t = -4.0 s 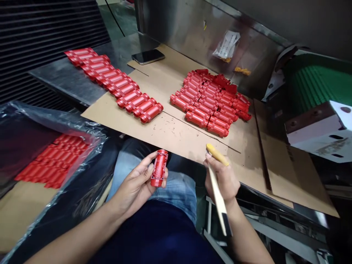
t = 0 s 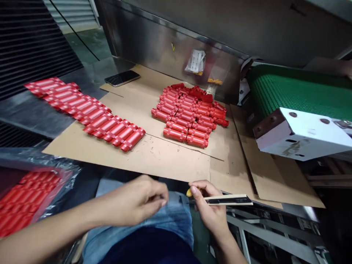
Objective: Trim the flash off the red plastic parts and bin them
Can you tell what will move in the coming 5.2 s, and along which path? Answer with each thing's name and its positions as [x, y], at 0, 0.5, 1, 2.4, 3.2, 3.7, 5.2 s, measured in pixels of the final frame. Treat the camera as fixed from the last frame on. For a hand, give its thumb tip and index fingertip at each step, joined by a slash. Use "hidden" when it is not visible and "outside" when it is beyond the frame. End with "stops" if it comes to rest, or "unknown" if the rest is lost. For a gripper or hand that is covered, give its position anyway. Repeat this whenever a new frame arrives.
cream-handled trimming knife: [221, 200] [226, 202] [221, 193] [200, 196] [202, 193] [197, 196] [193, 205]
red plastic tube part: [161, 115] [157, 113] hidden [148, 194] [157, 191] [154, 194] [145, 203]
left hand: [163, 189]/[164, 185] [162, 115]/[163, 113] unknown
right hand: [190, 187]/[187, 188] [201, 187]/[196, 190] [196, 181]/[191, 182] [179, 191]/[178, 193] [174, 187]/[174, 193] [169, 190]/[170, 197] [163, 198]/[165, 201]

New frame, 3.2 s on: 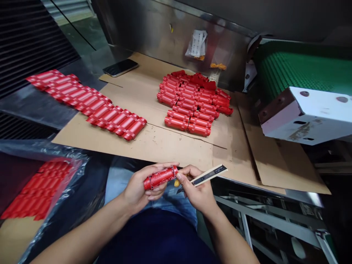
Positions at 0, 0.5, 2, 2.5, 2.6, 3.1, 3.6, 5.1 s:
cream-handled trimming knife: [203, 178] [199, 181] [195, 189] [190, 184] [188, 194] [180, 225] [182, 223] [180, 192]
red plastic tube part: [161, 177] [157, 180] [150, 188] [149, 178] [145, 180] [144, 182] [144, 183] [147, 183]
left hand: [163, 168]/[178, 165] [159, 170]/[175, 167] [149, 177]/[164, 171] [140, 183]/[149, 168] [138, 177]/[145, 170] [139, 174]/[144, 167] [139, 173]/[145, 168] [140, 172]/[147, 167]
right hand: [176, 173]/[177, 179] [171, 176]/[173, 183] [166, 183]/[168, 186] [159, 187]/[164, 191] [156, 196]/[161, 197] [153, 217]/[144, 208] [154, 213]/[146, 207] [165, 195]/[163, 191]

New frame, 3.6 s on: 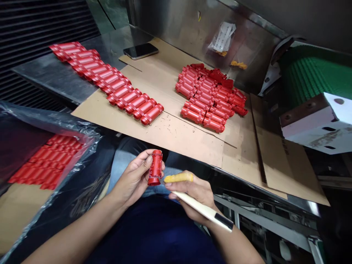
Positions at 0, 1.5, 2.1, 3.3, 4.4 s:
cream-handled trimming knife: [199, 207] [196, 179] [202, 212] [200, 192] [194, 215]
right hand: [170, 195]/[164, 187] [182, 180]/[178, 176] [171, 197]/[165, 190] [177, 188]/[175, 182] [166, 198]/[165, 185]

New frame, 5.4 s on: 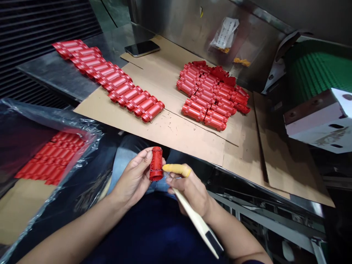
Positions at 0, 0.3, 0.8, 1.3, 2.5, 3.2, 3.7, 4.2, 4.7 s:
cream-handled trimming knife: [195, 219] [205, 194] [200, 204] [206, 193] [193, 200] [222, 195] [195, 183] [200, 160] [213, 198]
red plastic tube part: [156, 164] [155, 162] [154, 158] [157, 161] [158, 165] [159, 163] [152, 160] [160, 174] [155, 158]
left hand: [155, 151]/[158, 150] [152, 151]/[157, 148] [152, 154]/[150, 142] [155, 158]/[151, 146] [160, 166]/[156, 152] [157, 163]/[152, 151] [151, 161]/[144, 151] [148, 163]/[161, 177] [152, 157]/[153, 140]
right hand: [170, 188]/[162, 181] [178, 177]/[176, 172] [180, 182]/[176, 173] [181, 170]/[176, 167] [170, 178]/[166, 169] [197, 170]/[189, 165] [169, 177]/[174, 165] [176, 161]/[177, 164] [192, 196]/[176, 175]

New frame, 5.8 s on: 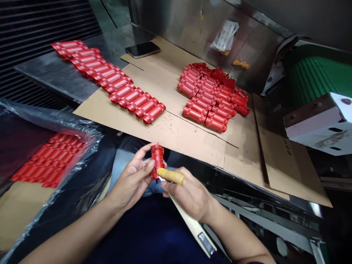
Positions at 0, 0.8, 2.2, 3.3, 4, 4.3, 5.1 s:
cream-handled trimming knife: [188, 220] [197, 207] [197, 209] [202, 204] [201, 224] [190, 216] [241, 172]
red plastic tube part: [158, 162] [159, 163] [159, 163] [162, 165] [163, 169] [163, 168] [162, 115]
left hand: [157, 161]/[157, 146] [157, 162]/[159, 144] [157, 162]/[157, 146] [161, 162]/[164, 148] [162, 164]/[166, 151] [162, 164]/[168, 151] [173, 117]/[165, 111]
right hand: [166, 190]/[156, 187] [170, 194]/[164, 186] [170, 193]/[166, 188] [173, 193]/[168, 186] [168, 191]/[160, 184] [167, 189]/[161, 187] [220, 150]/[219, 143]

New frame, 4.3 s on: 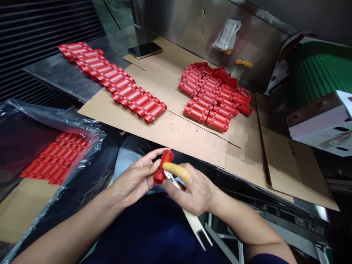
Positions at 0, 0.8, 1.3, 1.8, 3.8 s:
cream-handled trimming knife: [190, 215] [242, 172] [252, 181] [218, 163] [246, 181]
red plastic tube part: [163, 166] [163, 114] [166, 119] stops
red plastic tube part: [187, 90] [187, 90] [187, 88] [167, 165] [165, 170]
left hand: [163, 163]/[168, 150] [174, 116]/[166, 110] [186, 89]/[188, 85] [169, 156]/[177, 160] [183, 162]/[183, 162]
right hand: [167, 188]/[161, 185] [220, 149]/[220, 142] [228, 157]/[228, 153] [189, 163]/[189, 165] [213, 162]/[210, 161]

